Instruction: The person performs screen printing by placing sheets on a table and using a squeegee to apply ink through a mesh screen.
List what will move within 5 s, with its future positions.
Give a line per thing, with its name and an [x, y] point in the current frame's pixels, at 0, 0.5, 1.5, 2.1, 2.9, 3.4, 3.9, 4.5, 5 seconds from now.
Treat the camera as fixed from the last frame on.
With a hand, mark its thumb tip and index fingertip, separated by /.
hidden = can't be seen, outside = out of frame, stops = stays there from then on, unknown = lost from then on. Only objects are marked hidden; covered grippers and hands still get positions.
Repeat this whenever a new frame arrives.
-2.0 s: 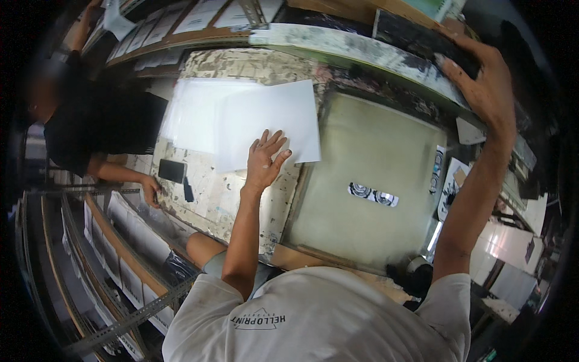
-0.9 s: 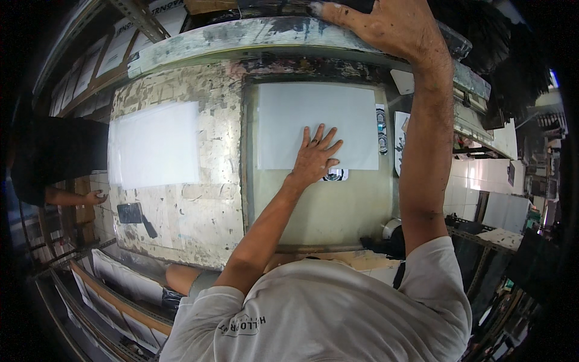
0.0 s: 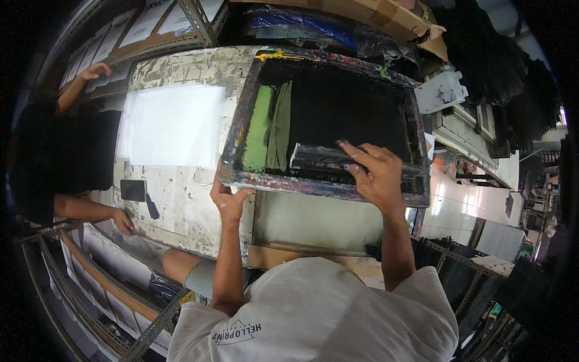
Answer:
ink-stained screen printing frame: [327, 125] [324, 125] [328, 123] [343, 76] [316, 41] [316, 40] [325, 55] [325, 35] [367, 43]
black squeegee: [348, 162] [343, 139] [352, 154] [384, 54] [394, 23] [386, 23] [384, 27] [376, 12] [415, 29]
translucent white sheet: hidden hidden hidden [355, 135] [268, 114] [160, 127] [46, 97] [46, 97] hidden
translucent white sheet: [172, 125] [172, 125] [172, 125] [172, 125] [172, 125] [168, 125] [166, 126] [285, 128] [338, 129]
left hand: [254, 187]/[226, 161] [262, 195]/[236, 173] [252, 190]/[229, 170] [269, 139]/[253, 134] [202, 154]/[201, 155] [202, 156]/[195, 145] [195, 142]/[195, 141] [305, 149]/[304, 129] [353, 157]/[358, 138]
right hand: [348, 167]/[343, 142] [337, 146]/[332, 118] [348, 160]/[335, 141] [380, 76]/[385, 35] [402, 45]/[408, 16] [404, 41]/[414, 14] [411, 45]/[419, 23] [394, 34]/[398, 3] [386, 26]/[391, 7]

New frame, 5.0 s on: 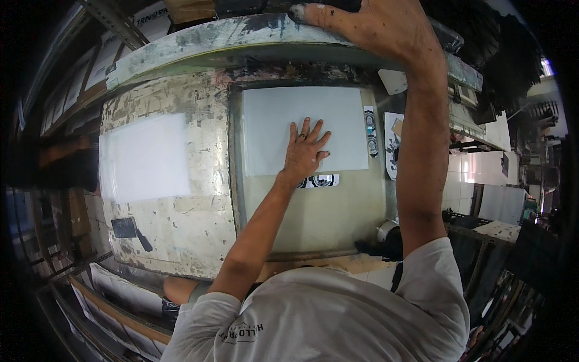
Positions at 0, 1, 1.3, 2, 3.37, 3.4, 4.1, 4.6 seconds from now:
ink-stained screen printing frame: [294, 40] [284, 123] [290, 129] [289, 130] [264, 59] [262, 58] [248, 48] [250, 51]
black squeegee: [348, 6] [312, 160] [316, 176] [306, 72] [311, 18] [310, 16] [315, 9] [319, 8]
translucent white sheet: [306, 129] hidden hidden hidden [306, 132] [306, 131] [308, 130] [266, 131]
left hand: [327, 155]/[329, 135] [212, 194]/[186, 172] [239, 209]/[209, 191] [242, 214]/[212, 196] [258, 171]/[249, 168] [259, 171]/[250, 169] [268, 170]/[261, 170] [215, 171]/[212, 171]
right hand: [309, 14]/outside [322, 171]/[309, 144] [311, 181]/[298, 158] [300, 80]/[289, 58] [314, 50]/[326, 6] [315, 49]/[329, 6] [324, 35]/outside [334, 33]/outside

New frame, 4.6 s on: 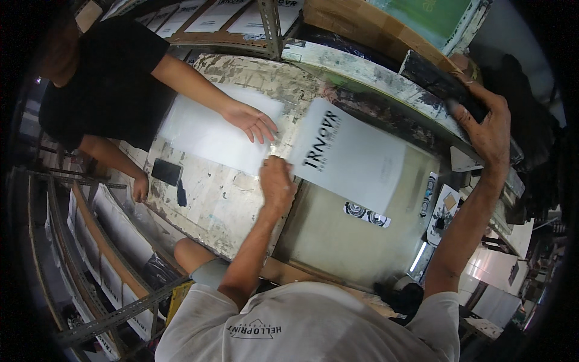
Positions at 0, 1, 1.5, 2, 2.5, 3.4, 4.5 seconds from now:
ink-stained screen printing frame: [385, 89] [387, 83] [389, 85] [426, 101] [427, 103] [377, 165] [365, 162]
black squeegee: [445, 85] [443, 80] [446, 77] [466, 90] [466, 94] [393, 199] [394, 123]
translucent white sheet: [348, 156] [159, 86] [159, 86] hidden hidden hidden hidden
translucent white sheet: [220, 129] [224, 124] [320, 162] [378, 168] [383, 172] hidden hidden
left hand: [288, 168]/[287, 167] [240, 151]/[239, 148] [337, 185]/[339, 165] [386, 201]/[397, 182] [388, 208]/[398, 190] [293, 200]/[273, 168] [290, 214]/[273, 188]
right hand: [449, 109]/[465, 83] [453, 100]/[467, 77] [451, 100]/[462, 73] [442, 88]/[457, 70] [443, 89]/[456, 72] [389, 202]/[392, 181] [389, 126]/[386, 107]

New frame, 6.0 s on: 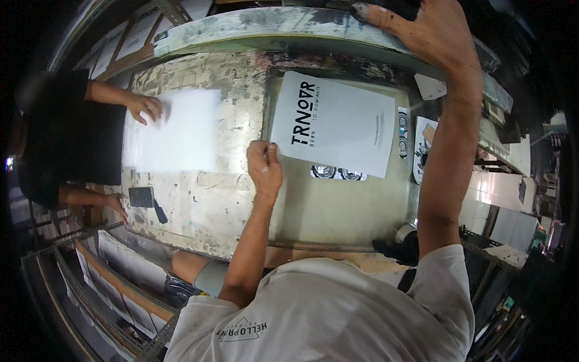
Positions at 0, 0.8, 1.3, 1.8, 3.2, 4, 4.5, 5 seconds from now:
ink-stained screen printing frame: [321, 36] [300, 27] [297, 26] [317, 27] [324, 108] [324, 118] [325, 119] [327, 111]
black squeegee: [394, 9] outside outside [391, 2] [351, 131] [346, 84] [347, 77] [354, 163]
translucent white sheet: [333, 124] [162, 140] [101, 113] [101, 113] hidden hidden hidden hidden
translucent white sheet: [172, 131] [172, 131] [173, 131] [290, 119] hidden hidden hidden hidden
left hand: [273, 146]/[270, 147] [212, 157]/[203, 147] [200, 145]/[199, 143] [317, 143]/[318, 125] [231, 162]/[191, 133] [260, 195]/[238, 175] [257, 194]/[236, 176] [230, 170]/[208, 154]
right hand: [356, 16]/outside [398, 18]/outside [393, 17]/outside [360, 10]/outside [357, 146]/[352, 112] [340, 93]/[332, 67] [342, 81]/[330, 66] [346, 184]/[343, 147]

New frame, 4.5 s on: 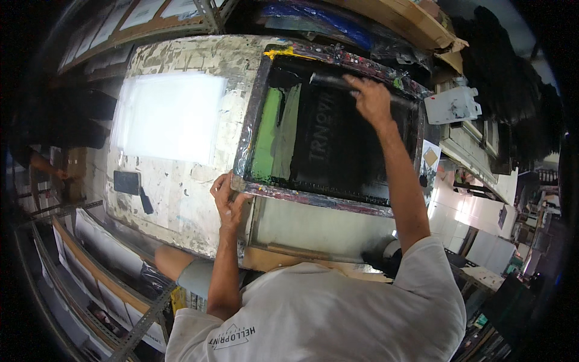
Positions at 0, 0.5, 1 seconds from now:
ink-stained screen printing frame: [331, 127] [348, 124] [381, 59]
black squeegee: [360, 89] [368, 180] [422, 38]
left hand: [252, 194]/[232, 173] [233, 170]/[211, 149] [289, 160]/[280, 158]
right hand: [354, 91]/[346, 75] [355, 199]/[362, 164] [416, 58]/[435, 27]

